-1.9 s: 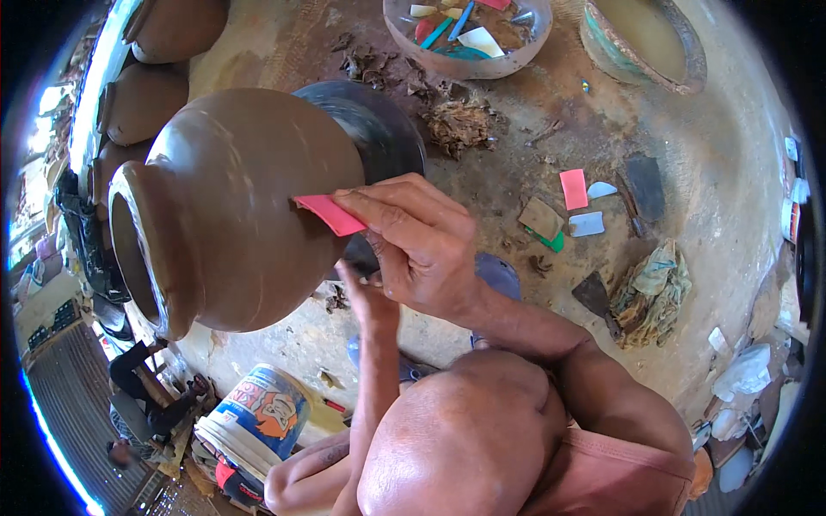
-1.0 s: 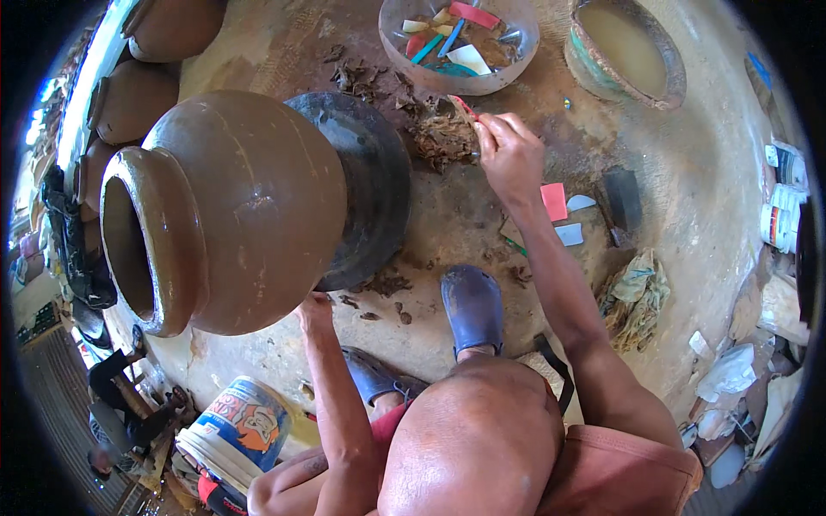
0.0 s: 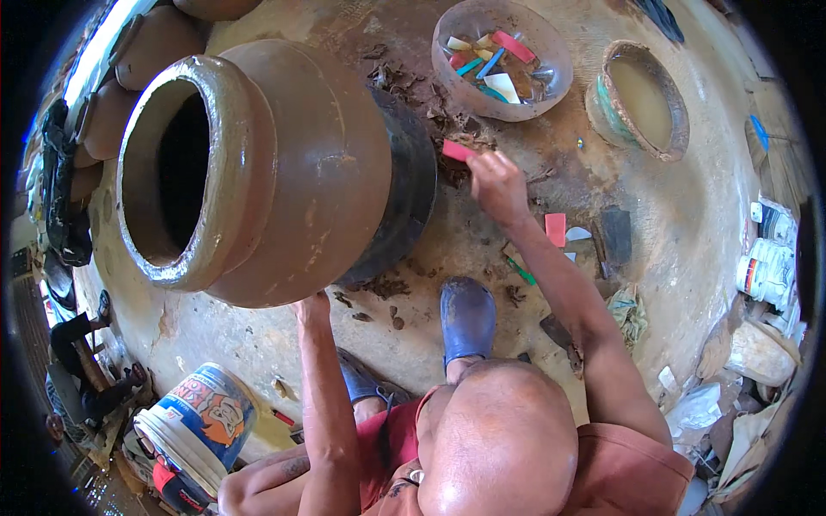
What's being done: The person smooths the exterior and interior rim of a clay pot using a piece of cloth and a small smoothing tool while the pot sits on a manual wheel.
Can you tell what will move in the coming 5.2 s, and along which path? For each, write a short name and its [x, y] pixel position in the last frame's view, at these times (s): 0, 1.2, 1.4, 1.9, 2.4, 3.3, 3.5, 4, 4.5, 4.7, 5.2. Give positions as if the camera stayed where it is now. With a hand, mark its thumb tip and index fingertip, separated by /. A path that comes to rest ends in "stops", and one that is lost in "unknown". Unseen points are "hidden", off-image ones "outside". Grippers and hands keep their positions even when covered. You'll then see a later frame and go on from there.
black pottery wheel: [407, 193] [420, 188] [421, 190] [427, 189] [429, 187] [435, 192] [435, 189] [405, 191] [382, 196] [402, 195] [414, 189]
long red plastic scraper: [457, 151] [468, 164] [472, 157] [490, 149] [492, 158] [486, 159] [492, 160] [549, 166] stops
small rounded pale blue smoothing tool: [578, 233] [578, 233] [578, 233] [578, 233] [578, 233] [578, 233] [578, 233] [578, 233] [572, 230] [580, 237] [522, 37]
left hand: [291, 257]/[288, 255] [296, 252]/[293, 247] [296, 255]/[293, 250] [299, 260]/[296, 254] [295, 260]/[294, 251] [299, 264]/[294, 255] [300, 263]/[294, 253] [306, 266]/[303, 260] [296, 270]/[290, 262] [310, 265]/[302, 257] [309, 268]/[300, 258]
right hand: [478, 170]/[474, 163] [490, 178]/[488, 172] [501, 166]/[499, 157] [506, 156]/[507, 150] [499, 169]/[509, 156] [486, 154]/[499, 132] [507, 162]/[515, 138] [566, 173]/[567, 158] [575, 236]/[578, 221] [584, 240]/[584, 230] [529, 60]/[528, 57]

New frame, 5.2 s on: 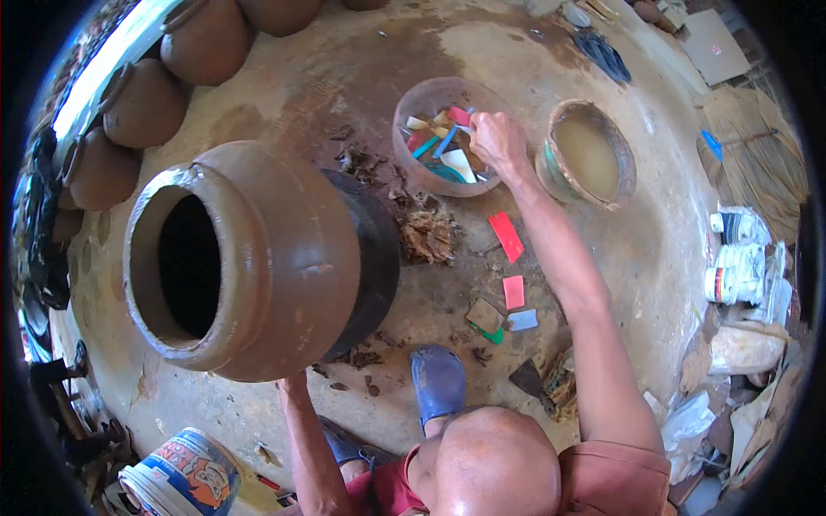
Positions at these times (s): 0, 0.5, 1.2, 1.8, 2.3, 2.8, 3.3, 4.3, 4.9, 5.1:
large wet clay pot: [243, 261] [245, 259] [222, 274] [235, 275] [231, 268] [240, 268] [227, 269] [219, 280] [217, 277] [239, 267]
black pottery wheel: [376, 262] [392, 254] [386, 268] [397, 278] [396, 284] [403, 287] [400, 288] [394, 291] [390, 296] [406, 290]
small rounded pale blue smoothing tool: [471, 114] [431, 123] [274, 181] [269, 213] [267, 239] [268, 239] [260, 250] [267, 271] [249, 283] [262, 265]
left hand: [280, 341]/[270, 331] [296, 344]/[283, 330] [299, 332]/[295, 325] [337, 338]/[360, 339] [339, 335]/[367, 334] [347, 329]/[369, 330] [308, 337]/[329, 330] [295, 339]/[308, 323] [289, 340]/[298, 332] [353, 336]/[369, 335]
right hand: [478, 133]/[477, 129] [479, 129]/[480, 125] [341, 161]/[297, 156] [349, 182]/[311, 172] [347, 209]/[319, 196] [354, 200]/[324, 191] [355, 211]/[323, 202] [361, 243]/[330, 233] [347, 255]/[311, 244] [367, 240]/[323, 228]

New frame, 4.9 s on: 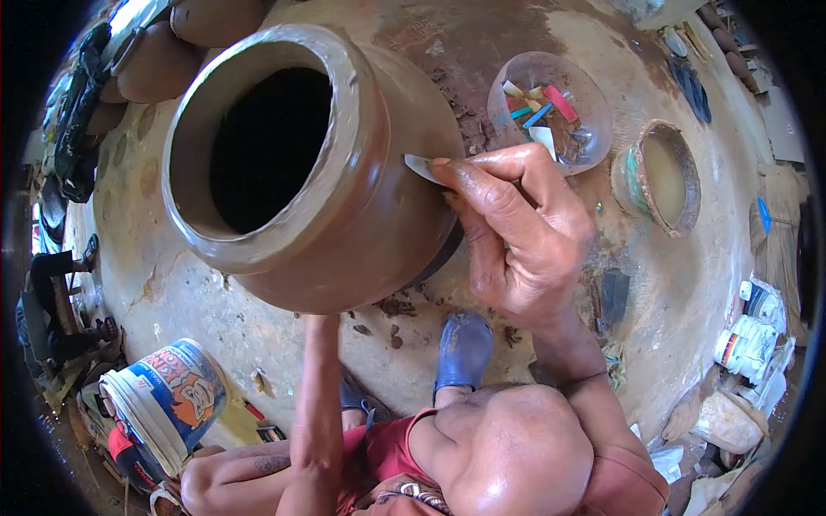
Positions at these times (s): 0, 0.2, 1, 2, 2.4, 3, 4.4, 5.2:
large wet clay pot: [312, 168] [329, 168] [321, 159] [316, 157] [311, 161] [311, 158] [324, 161] [311, 165]
black pottery wheel: [444, 252] [462, 250] [448, 249] [436, 258] [436, 260] [404, 277] [450, 248] [461, 169]
small rounded pale blue smoothing tool: [421, 168] [450, 152] [399, 152] [398, 165] [383, 173] [376, 213] [464, 176] [426, 213]
left hand: [328, 268]/[338, 263] [396, 281]/[411, 285] [337, 271]/[354, 269] [361, 272]/[381, 270] [342, 273]/[358, 270] [320, 256]/[327, 252] [363, 274]/[373, 274] [330, 262]/[337, 254]
right hand: [464, 190]/[442, 163] [488, 180]/[457, 152] [467, 181]/[416, 148] [451, 200]/[415, 162] [441, 204]/[405, 170] [430, 248]/[390, 211] [482, 199]/[475, 175] [449, 243]/[439, 205]

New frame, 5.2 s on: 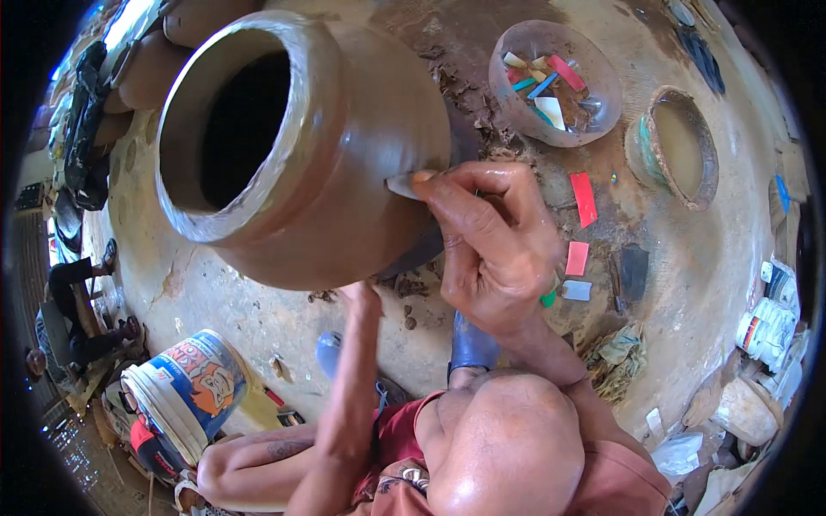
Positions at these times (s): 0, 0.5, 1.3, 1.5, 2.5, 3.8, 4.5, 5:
large wet clay pot: [305, 151] [293, 153] [286, 157] [300, 158] [295, 161] [281, 154] [273, 153] [264, 157]
black pottery wheel: [460, 142] [451, 144] [448, 153] [458, 152] [451, 150] [417, 204] [409, 201] [414, 143]
small rounded pale blue smoothing tool: [401, 186] [396, 192] [411, 194] [429, 192] [413, 190] [457, 160] [444, 158] [425, 167]
left hand: [330, 247]/[339, 238] [329, 249]/[342, 238] [315, 242]/[333, 231] [351, 253]/[373, 246] [367, 253]/[388, 248] [300, 228]/[301, 212] [367, 257]/[393, 262] [372, 263]/[392, 266]
right hand: [433, 218]/[411, 175] [434, 224]/[415, 186] [438, 219]/[432, 187] [438, 212]/[431, 186] [441, 212]/[434, 187] [473, 177]/[468, 159] [461, 176]/[462, 159] [451, 187]/[451, 170]

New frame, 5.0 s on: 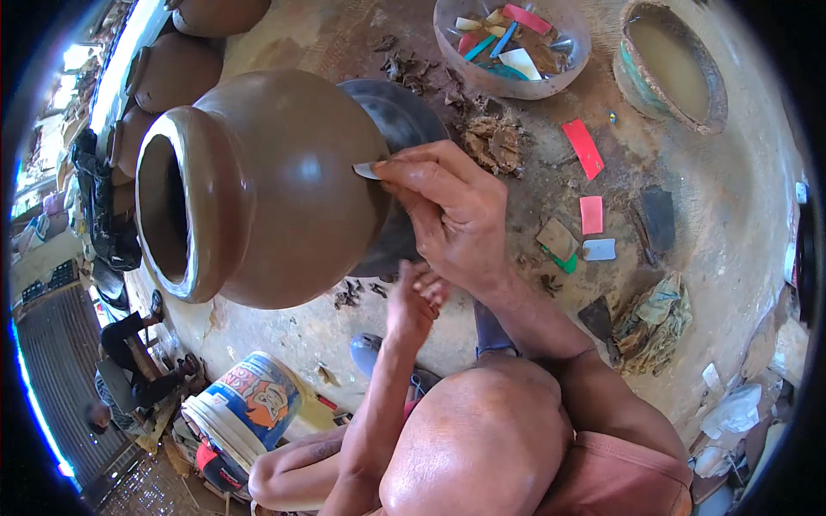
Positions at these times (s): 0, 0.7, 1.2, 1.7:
left hand: [387, 260]/[411, 258] [334, 251]/[355, 240] [337, 255]/[359, 243] [321, 256]/[346, 245]

